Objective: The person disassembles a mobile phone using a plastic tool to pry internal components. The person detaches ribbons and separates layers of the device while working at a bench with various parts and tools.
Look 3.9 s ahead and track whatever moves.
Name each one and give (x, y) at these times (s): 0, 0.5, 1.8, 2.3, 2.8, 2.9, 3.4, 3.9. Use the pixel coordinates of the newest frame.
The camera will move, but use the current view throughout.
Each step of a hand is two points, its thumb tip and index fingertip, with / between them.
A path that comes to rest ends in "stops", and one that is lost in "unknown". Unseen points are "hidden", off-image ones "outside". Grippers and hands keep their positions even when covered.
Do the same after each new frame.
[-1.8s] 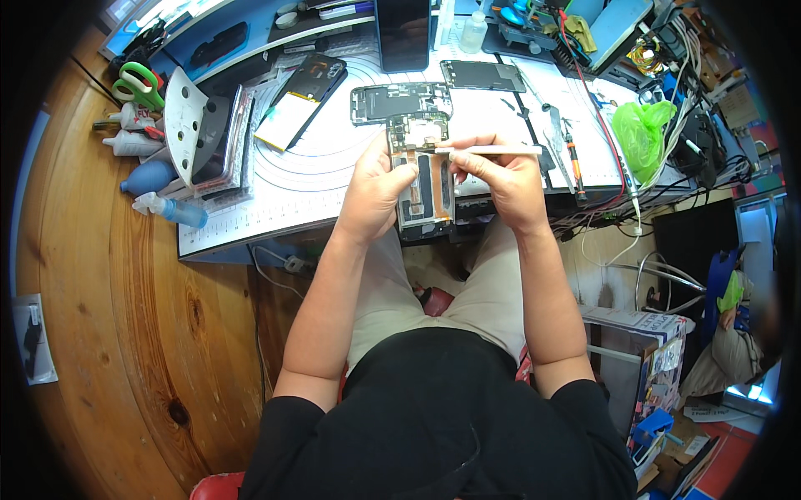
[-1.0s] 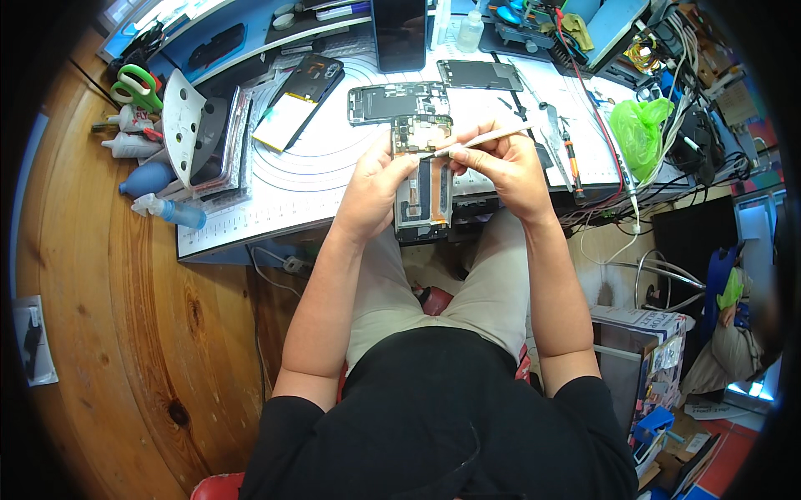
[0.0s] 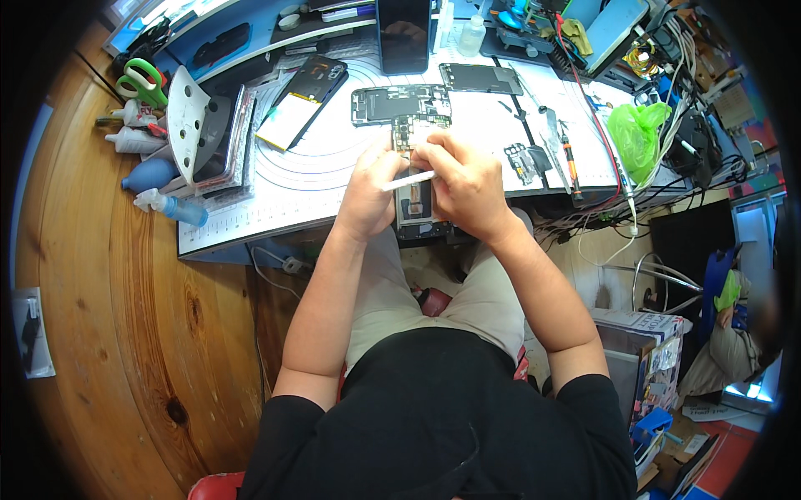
white-handled pry tool: (427, 175) (431, 199) (498, 206) (485, 185) (475, 198) (474, 198) (472, 204) (478, 195)
right hand: (441, 170)/(421, 156) (430, 186)/(419, 175) (478, 191)/(473, 170) (448, 173)/(440, 166) (441, 195)/(442, 183) (440, 195)/(442, 185) (438, 196)/(441, 186) (446, 190)/(449, 176)

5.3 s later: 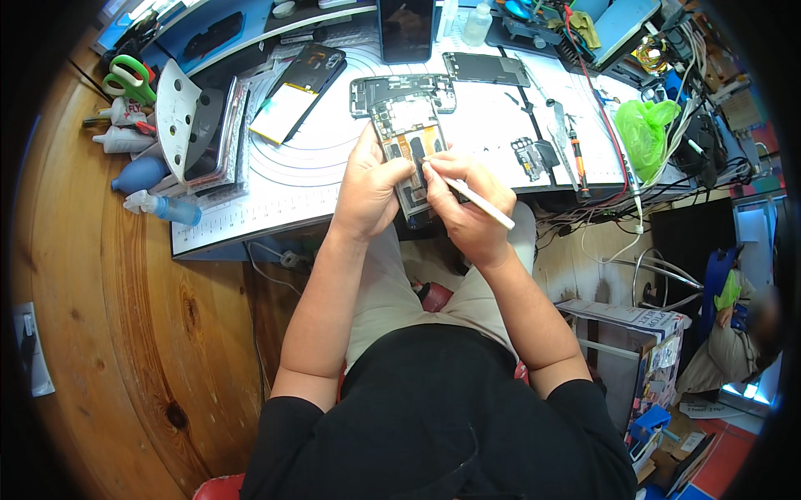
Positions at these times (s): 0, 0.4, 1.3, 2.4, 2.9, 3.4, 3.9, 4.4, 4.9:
opened phone with orange ribbon cables: (411, 160) (411, 161) (416, 160) (383, 166) (381, 172) (381, 171) (382, 168) (410, 199) (429, 210)
white-handled pry tool: (464, 190) (458, 191) (463, 222) (431, 247) (427, 249) (422, 248) (461, 235) (526, 244) (504, 265)
left hand: (416, 165)/(415, 112) (413, 163)/(411, 110) (412, 164)/(414, 113) (366, 189)/(375, 120) (374, 190)/(369, 121) (368, 184)/(369, 125) (361, 171)/(381, 120) (360, 161)/(429, 135) (424, 185)/(444, 159)
right hand: (432, 174)/(435, 165) (428, 176)/(433, 167) (438, 204)/(443, 197) (410, 224)/(415, 202) (410, 225)/(414, 202) (407, 222)/(414, 198) (440, 200)/(442, 181) (481, 228)/(484, 209) (469, 253)/(472, 234)

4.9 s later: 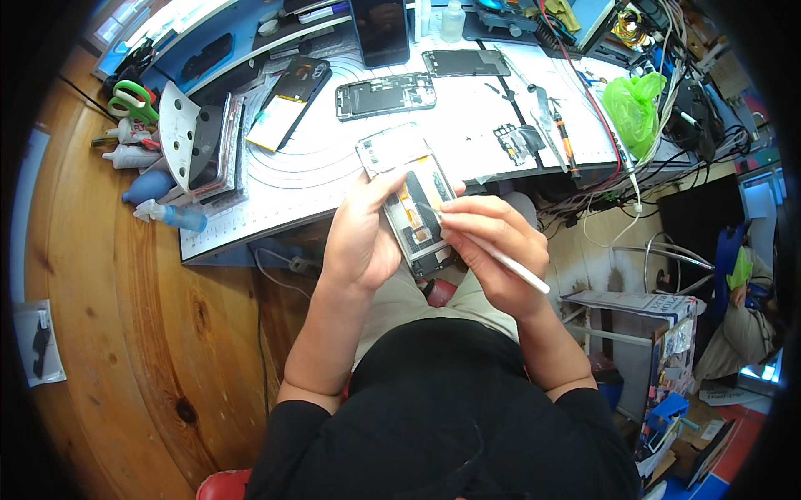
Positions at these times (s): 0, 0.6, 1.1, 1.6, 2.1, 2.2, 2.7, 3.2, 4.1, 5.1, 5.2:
opened phone with orange ribbon cables: (412, 200) (417, 203) (420, 205) (422, 204) (425, 210) (425, 210) (427, 212) stops
white-handled pry tool: (486, 246) (486, 262) (480, 261) (486, 270) (503, 247) (503, 248) (496, 240) (490, 235) (492, 233) (496, 241) (496, 239)
left hand: (403, 176)/(425, 151) (421, 221)/(406, 157) (422, 222)/(412, 160) (426, 222)/(423, 158) (423, 237)/(424, 156) (422, 237)/(425, 158) (421, 241)/(428, 157) (417, 232)/(422, 160) (421, 237)/(420, 155) (420, 239)/(427, 158) (419, 241)/(426, 162)
right hand: (452, 237)/(450, 217) (448, 234)/(446, 220) (448, 232)/(449, 223) (454, 246)/(457, 239) (466, 245)/(456, 226) (465, 246)/(457, 225) (461, 244)/(456, 227) (455, 246)/(449, 223) (459, 234)/(451, 222) (463, 259)/(457, 227) (462, 256)/(455, 226)

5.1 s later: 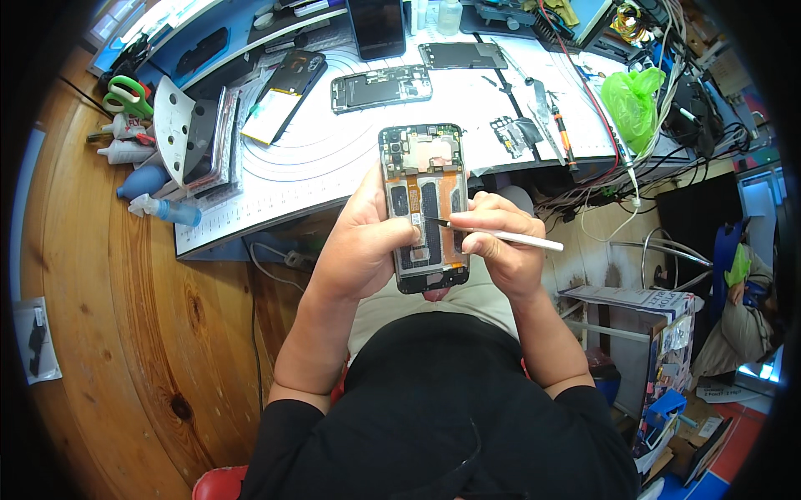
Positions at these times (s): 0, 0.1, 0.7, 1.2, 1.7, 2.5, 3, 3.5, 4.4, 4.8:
white-handled pry tool: (493, 232) (493, 231) (495, 240) (491, 248) (490, 246) (492, 236) (492, 235) (493, 242) (492, 255) (496, 257)
right hand: (459, 251)/(453, 218) (459, 248)/(452, 217) (453, 246)/(458, 214) (445, 255)/(451, 221) (447, 253)/(453, 222) (454, 246)/(453, 216) (458, 252)/(454, 219) (457, 259)/(456, 222) (446, 265)/(452, 234) (450, 275)/(455, 240)

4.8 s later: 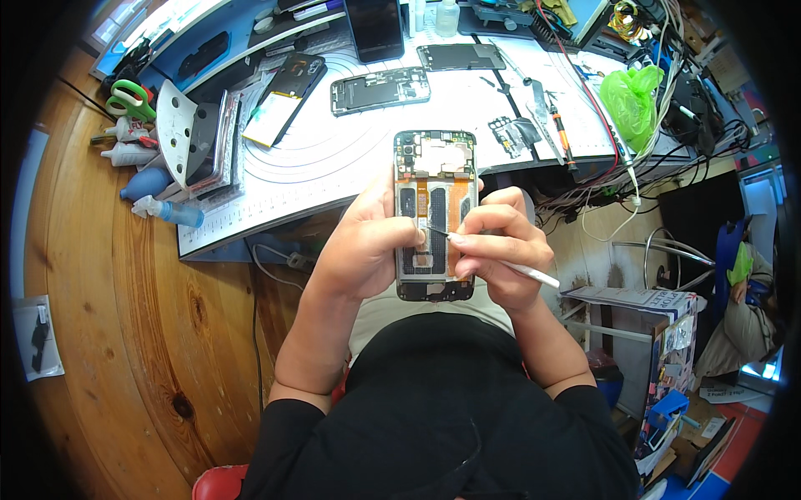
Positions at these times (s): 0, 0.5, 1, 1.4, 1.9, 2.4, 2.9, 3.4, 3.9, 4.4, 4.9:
opened phone with orange ribbon cables: (436, 215) (430, 206) (430, 207) (421, 198) (421, 195) (413, 184) (421, 190) (426, 195) (359, 145) (424, 196) (421, 198)
white-handled pry tool: (493, 256) (502, 237) (514, 233) (473, 233) (464, 226) (459, 257) (475, 240) (467, 259) (535, 190) (521, 202) (518, 207)
left hand: (416, 235)/(438, 159) (426, 226)/(428, 150) (421, 215)/(428, 149) (389, 180)/(419, 140) (381, 166)/(421, 142) (355, 152)/(422, 137) (373, 151)/(438, 144) (373, 151)/(438, 146) (314, 115)/(375, 101) (405, 176)/(448, 170) (411, 182)/(449, 171)
right hand: (448, 275)/(452, 240) (461, 239)/(476, 222) (494, 234)/(481, 224) (428, 232)/(425, 197) (428, 213)/(434, 203) (426, 245)/(431, 236) (428, 225)/(425, 209) (426, 236)/(430, 231) (501, 173)/(497, 155) (495, 183)/(460, 164) (484, 188)/(462, 162)

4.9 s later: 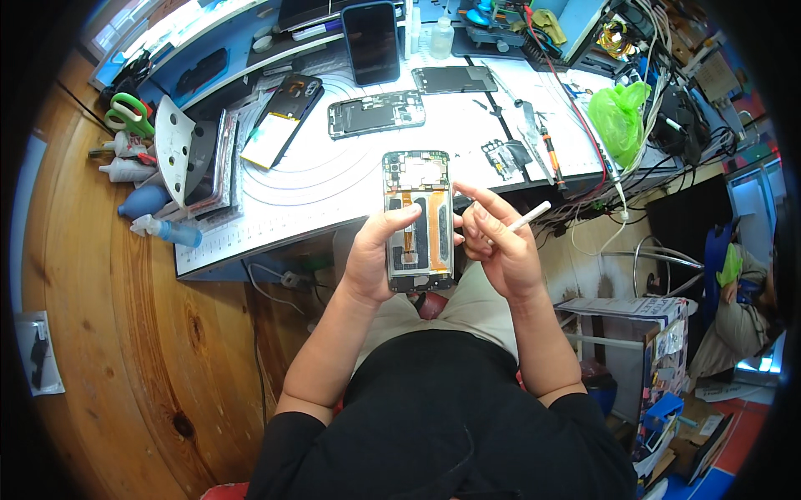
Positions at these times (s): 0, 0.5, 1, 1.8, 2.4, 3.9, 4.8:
opened phone with orange ribbon cables: (418, 221) (416, 219) (424, 210) (326, 170) (336, 166) stops
white-handled pry tool: (511, 227) (507, 233) (503, 215) (497, 200) (425, 206) (390, 204) (394, 223)
left hand: (409, 206)/(444, 195) (409, 207)/(443, 190) (420, 191)/(449, 184) (297, 149)/(338, 126) (333, 173)/(346, 127) (346, 176)/(342, 132) (347, 181)/(340, 134)
right hand: (479, 211)/(456, 185) (471, 213)/(460, 183) (471, 193)/(466, 170) (473, 189)/(479, 161) (385, 201)/(377, 184) (366, 193)/(360, 179) (368, 206)/(363, 197)

